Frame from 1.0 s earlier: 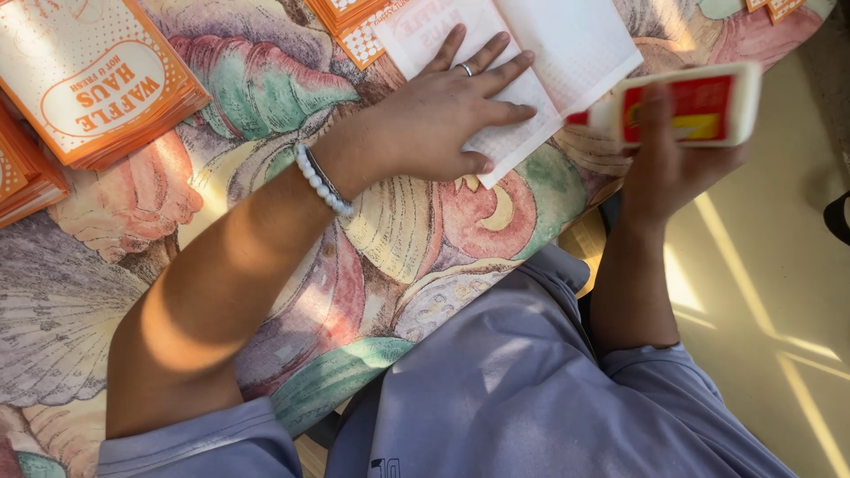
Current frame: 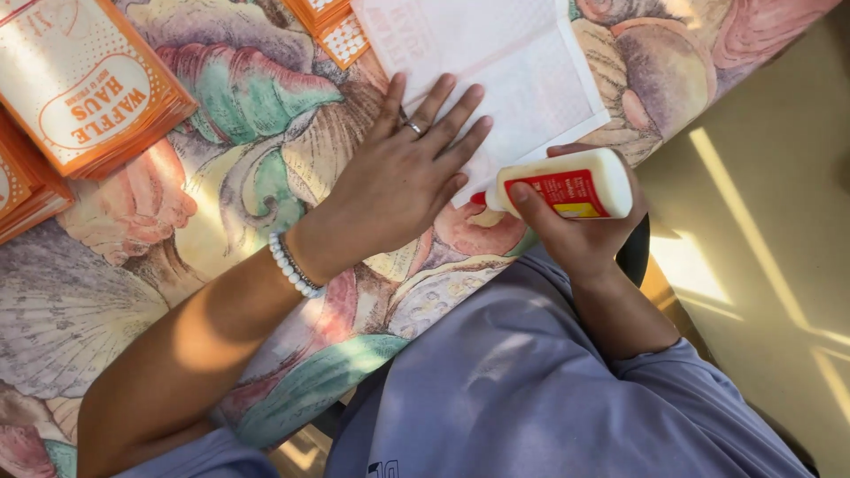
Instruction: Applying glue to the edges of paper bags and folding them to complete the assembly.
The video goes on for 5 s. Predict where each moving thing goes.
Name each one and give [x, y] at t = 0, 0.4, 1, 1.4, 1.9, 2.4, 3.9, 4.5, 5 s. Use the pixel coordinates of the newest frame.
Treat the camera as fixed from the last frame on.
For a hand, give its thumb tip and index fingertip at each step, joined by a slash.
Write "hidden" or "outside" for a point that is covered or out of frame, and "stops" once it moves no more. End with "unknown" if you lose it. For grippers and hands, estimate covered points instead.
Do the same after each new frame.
white glue bottle with red label: [558, 189] [594, 174] [576, 186] [611, 169] [650, 150] [685, 131] [718, 41] [737, 37] [737, 37]
white and orange Waffle Haus paper bag: [481, 69] [481, 69] [481, 69] [481, 69] [481, 69] [481, 69] [481, 69] [473, 95] [511, 150]
left hand: [475, 177]/[492, 118] [469, 184]/[490, 120] [466, 183]/[490, 121] [468, 183]/[491, 120] [466, 183]/[492, 118] [465, 183]/[492, 117] [437, 193]/[499, 186] [434, 203]/[502, 189] [431, 203]/[463, 218]
right hand: [517, 177]/[559, 161] [561, 152]/[614, 144] [547, 162]/[586, 154] [583, 140]/[634, 137] [622, 125]/[680, 128] [657, 107]/[700, 108] [642, 37]/outside [538, 90]/outside [553, 79]/outside

